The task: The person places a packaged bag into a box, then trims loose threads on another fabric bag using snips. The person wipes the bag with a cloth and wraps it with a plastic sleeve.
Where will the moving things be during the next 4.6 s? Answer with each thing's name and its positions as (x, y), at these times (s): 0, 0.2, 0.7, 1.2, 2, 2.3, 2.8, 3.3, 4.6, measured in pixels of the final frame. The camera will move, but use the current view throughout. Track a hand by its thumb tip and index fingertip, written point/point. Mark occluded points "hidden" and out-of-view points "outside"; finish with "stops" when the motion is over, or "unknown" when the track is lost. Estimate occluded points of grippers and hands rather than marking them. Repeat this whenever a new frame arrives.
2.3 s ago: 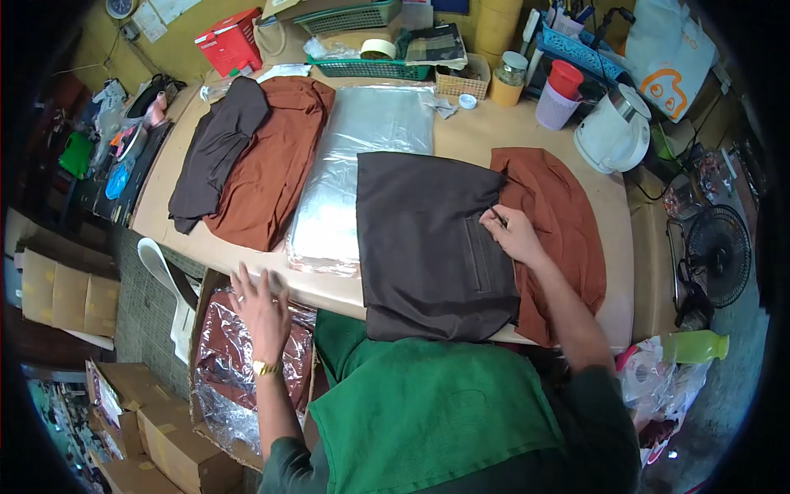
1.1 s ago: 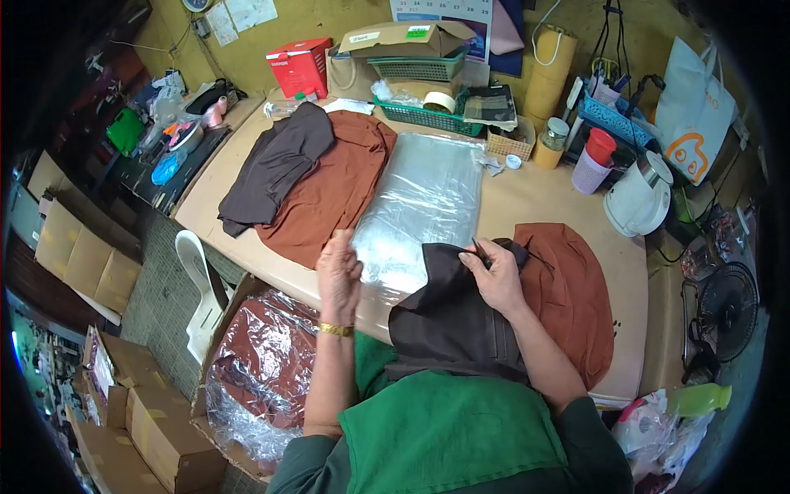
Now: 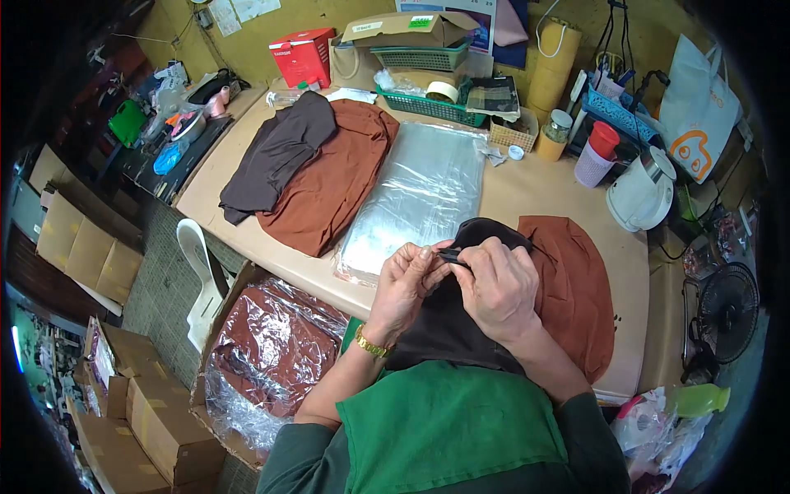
rust-brown fabric bag with dark lining: (512, 315) (513, 317) (505, 302) (510, 295) (514, 296) (507, 293) (504, 294) (506, 291) (545, 252)
black thread snips: (451, 256) (451, 257) (496, 245) (529, 226) (538, 229) (525, 222) (456, 243) (486, 253) (499, 226)
left hand: (423, 249)/(429, 263) (428, 249)/(432, 263) (344, 223)/(369, 231) (399, 236)/(395, 250) (431, 248)/(426, 250) (422, 243)/(423, 250) (423, 246)/(423, 253) (334, 224)/(352, 233) (463, 300)/(441, 281)
right hand: (459, 267)/(468, 259) (461, 268)/(471, 263) (470, 242)/(475, 244) (509, 217)/(510, 233) (518, 216)/(521, 236) (507, 217)/(512, 226) (460, 254)/(470, 245) (480, 253)/(488, 235) (495, 232)/(493, 226)

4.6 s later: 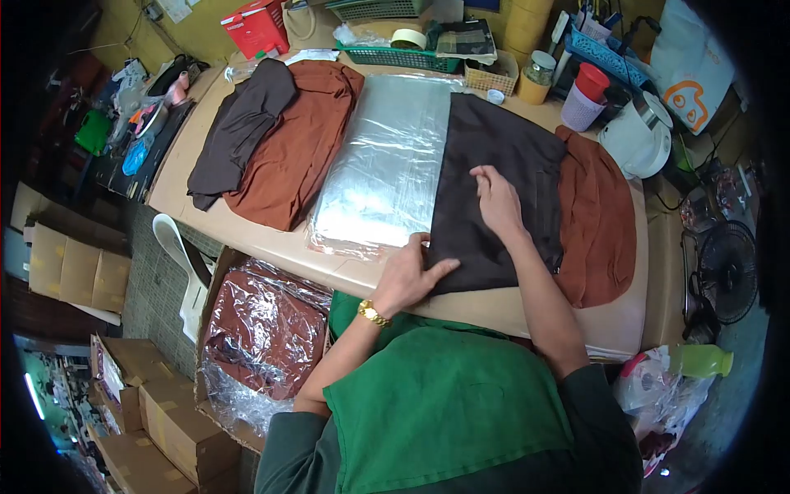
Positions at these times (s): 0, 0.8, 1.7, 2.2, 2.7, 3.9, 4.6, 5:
rust-brown fabric bag with dark lining: (537, 204) (534, 206) (518, 202) (533, 194) (531, 194) (527, 195) (531, 198) (533, 201)
black thread snips: (483, 177) (466, 204) (455, 227) (498, 214) (494, 214) (469, 239) (436, 267) (436, 272)
left hand: (449, 262)/(423, 242) (405, 274)/(408, 279) (412, 268)/(408, 260) (404, 274)/(405, 277) (400, 276)/(400, 262) (400, 261)/(409, 264) (413, 257)/(418, 270) (416, 268)/(425, 276)
right hand: (479, 183)/(477, 177) (463, 202)/(466, 198) (437, 229)/(442, 222) (489, 213)/(496, 208) (489, 213)/(495, 209) (458, 240)/(462, 228) (447, 274)/(457, 264) (447, 275)/(461, 267)

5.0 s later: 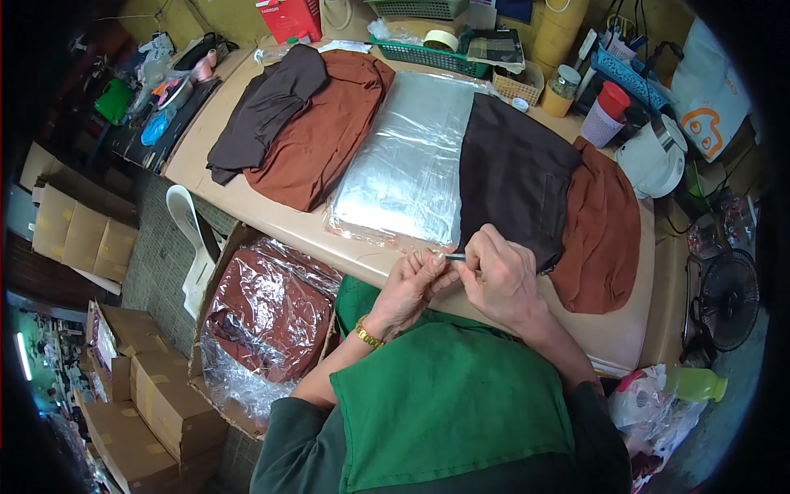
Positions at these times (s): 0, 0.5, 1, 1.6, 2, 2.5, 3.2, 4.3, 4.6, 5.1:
rust-brown fabric bag with dark lining: (552, 201) (540, 203) (553, 218) (538, 206) (549, 221) (454, 35) (408, 199) (391, 234) (433, 215) (426, 245)
black thread snips: (457, 257) (502, 250) (499, 275) (452, 174) (468, 166) (513, 176) (592, 199) stops
left hand: (435, 255)/(443, 264) (363, 263)/(363, 259) (359, 253)/(357, 258) unknown
right hand: (464, 265)/(479, 258) (496, 256)/(500, 238) (496, 281)/(494, 259) (441, 177)/(461, 168) (458, 166)/(469, 169) outside (536, 174)/(548, 164) (471, 283)/(465, 275) (548, 237)/(532, 201) (445, 251)/(438, 239)

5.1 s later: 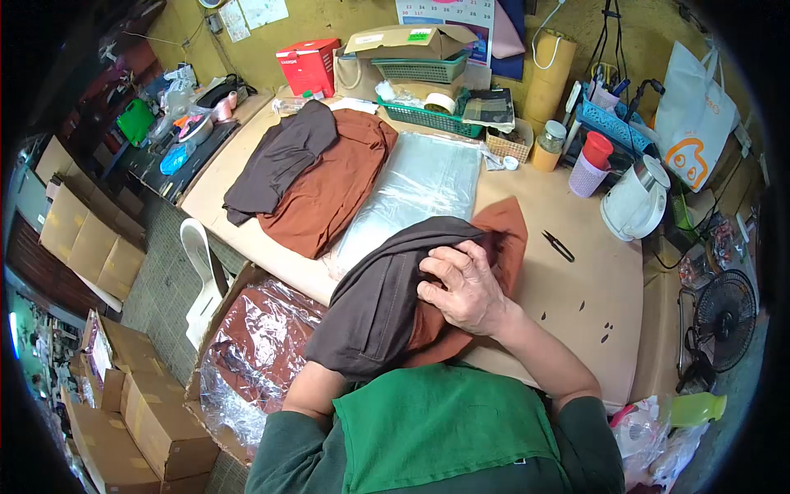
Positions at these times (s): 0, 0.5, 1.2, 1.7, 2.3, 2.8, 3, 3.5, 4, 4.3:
rust-brown fabric bag with dark lining: (413, 290) (382, 290) (430, 279) (518, 195) (452, 158) (440, 209) (455, 213) (451, 265) stops
left hand: (403, 301)/(401, 274) (388, 271)/(383, 242) (425, 256)/(427, 232) (481, 340)/(501, 328) (402, 183)/(389, 164) (411, 234)/(399, 223) (418, 254)/(403, 231) (423, 285)/(422, 264) (448, 306)/(446, 299) (470, 263)/(470, 252)
right hand: (429, 295)/(422, 284) (473, 332)/(485, 313) (455, 295)/(444, 296) (477, 246)/(478, 218) (470, 190)/(490, 159) (477, 234)/(487, 205) (491, 246)/(509, 215) (447, 317)/(449, 303) (443, 340)/(444, 321) (436, 339)/(434, 314)

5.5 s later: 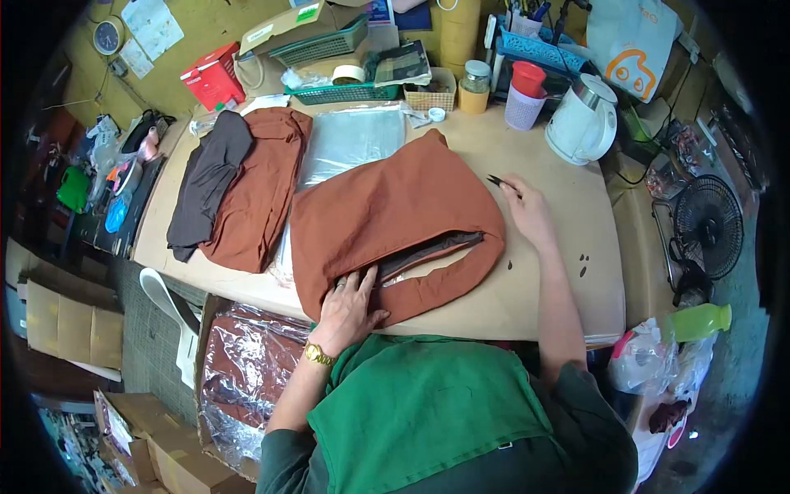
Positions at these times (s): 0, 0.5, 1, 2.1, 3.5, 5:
rust-brown fabric bag with dark lining: (395, 226) (398, 226) (388, 227) (399, 201) (413, 214) (376, 225)
black thread snips: (501, 184) (497, 169) stops
left hand: (386, 313)/(372, 265) (371, 295)/(373, 285) (447, 214)/(447, 195) (382, 292)/(358, 288) (398, 303)/(379, 309) (371, 274)/(373, 262)
right hand: (492, 206)/(486, 194) (481, 231)/(496, 206) (449, 278)/(467, 235) (408, 268)/(408, 259) (388, 289)/(404, 290) (453, 214)/(457, 222)

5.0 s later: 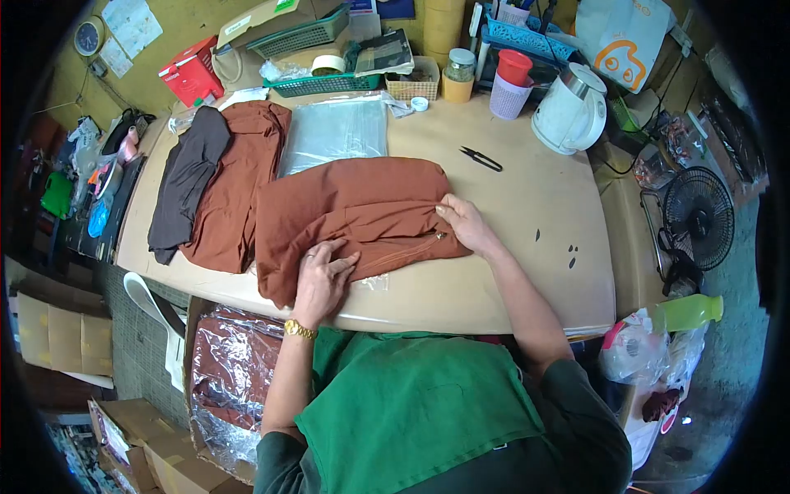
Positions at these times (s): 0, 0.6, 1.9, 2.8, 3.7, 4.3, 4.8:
rust-brown fabric bag with dark lining: (358, 220) (356, 225) (359, 225) (361, 228) (358, 229) (348, 238) (340, 238)
black thread snips: (481, 158) (481, 158) (481, 158) (481, 158) (441, 256) (435, 269) (503, 195)
left hand: (354, 271)/(356, 258) (436, 251)/(435, 245) (403, 293)/(394, 292) (417, 237)/(418, 245) (417, 237)/(418, 246) (410, 266)/(406, 271) (378, 312)/(362, 329)
right hand: (438, 207)/(442, 214) (442, 209)/(442, 220) (448, 200)/(446, 210) (456, 178)/(459, 184) (443, 266)/(456, 261) (439, 274)/(452, 272) (495, 208)/(504, 209)

